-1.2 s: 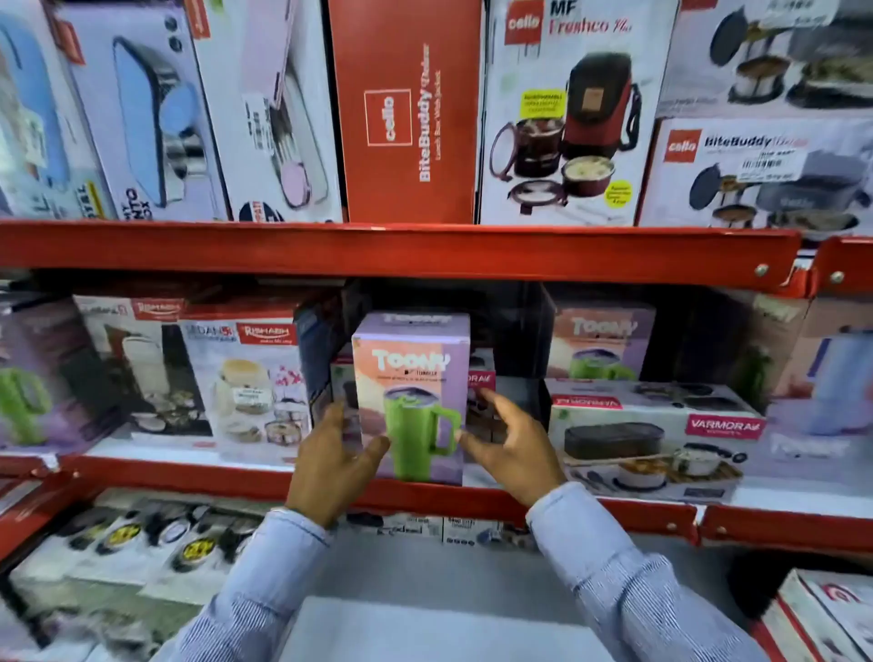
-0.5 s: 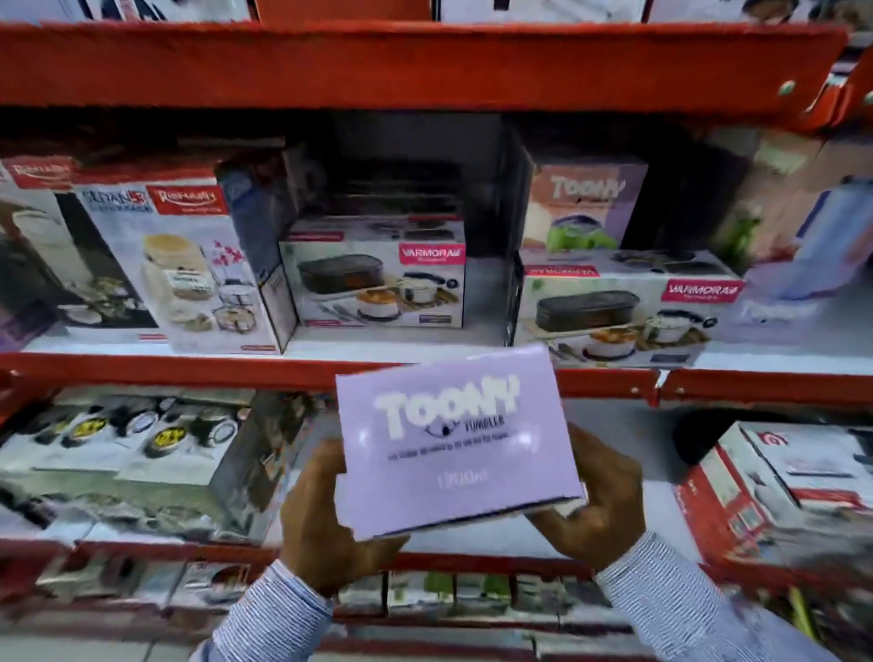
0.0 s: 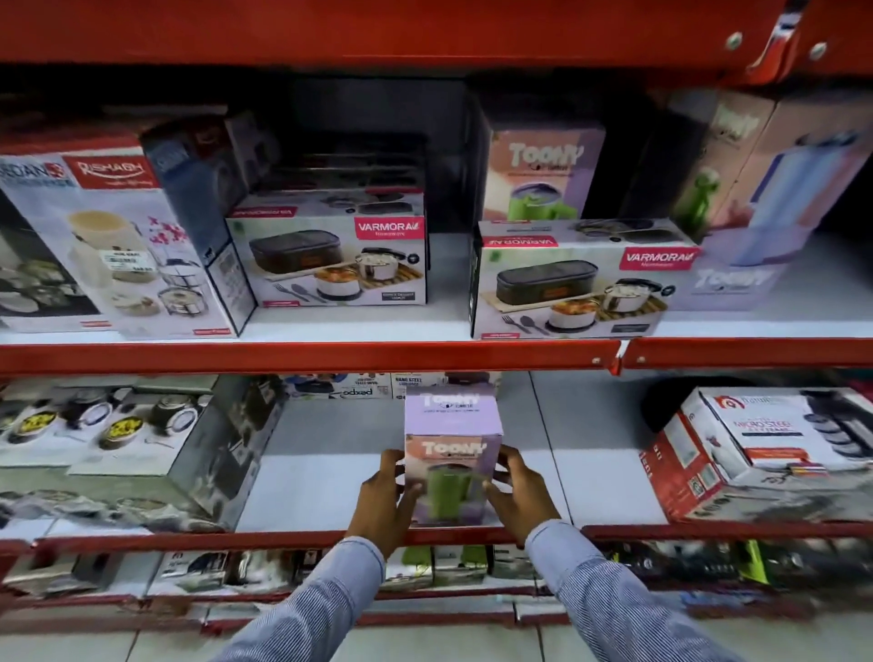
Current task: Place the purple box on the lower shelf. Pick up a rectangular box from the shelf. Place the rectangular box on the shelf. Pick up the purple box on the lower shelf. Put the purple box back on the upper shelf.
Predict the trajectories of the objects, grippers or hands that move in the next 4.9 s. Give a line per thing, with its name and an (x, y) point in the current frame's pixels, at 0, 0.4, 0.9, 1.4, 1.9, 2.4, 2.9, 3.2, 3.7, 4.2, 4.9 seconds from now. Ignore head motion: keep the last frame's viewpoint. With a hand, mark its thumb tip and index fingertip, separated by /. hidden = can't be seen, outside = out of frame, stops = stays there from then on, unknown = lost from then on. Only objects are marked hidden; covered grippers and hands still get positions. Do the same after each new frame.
purple Toony tumbler box: (452, 457) (445, 460) (445, 460) (445, 460) (445, 460) (445, 460) (445, 460) (445, 460) (448, 464) (477, 392) (571, 234)
white Varmora lunch box carton: (580, 281) (580, 281) (580, 281) (582, 248) (357, 270) (316, 286) stops
left hand: (418, 485)/(412, 459) (379, 489)/(383, 460) (470, 317)/(452, 290) (492, 287)/(447, 232) (281, 315)/(228, 267) (251, 331)/(203, 290) (257, 339)/(205, 294) (245, 349)/(194, 312) (420, 500)/(396, 464) (427, 410)/(412, 376) (535, 264)/(502, 201)
right hand: (482, 477)/(488, 444) (501, 483)/(499, 449) (654, 326)/(682, 300) (670, 284)/(700, 253) (457, 319)/(478, 276) (408, 327)/(422, 284) (412, 326)/(420, 281) (438, 339)/(438, 293) (475, 502)/(480, 456) (526, 414)/(527, 382) (634, 236)/(640, 197)

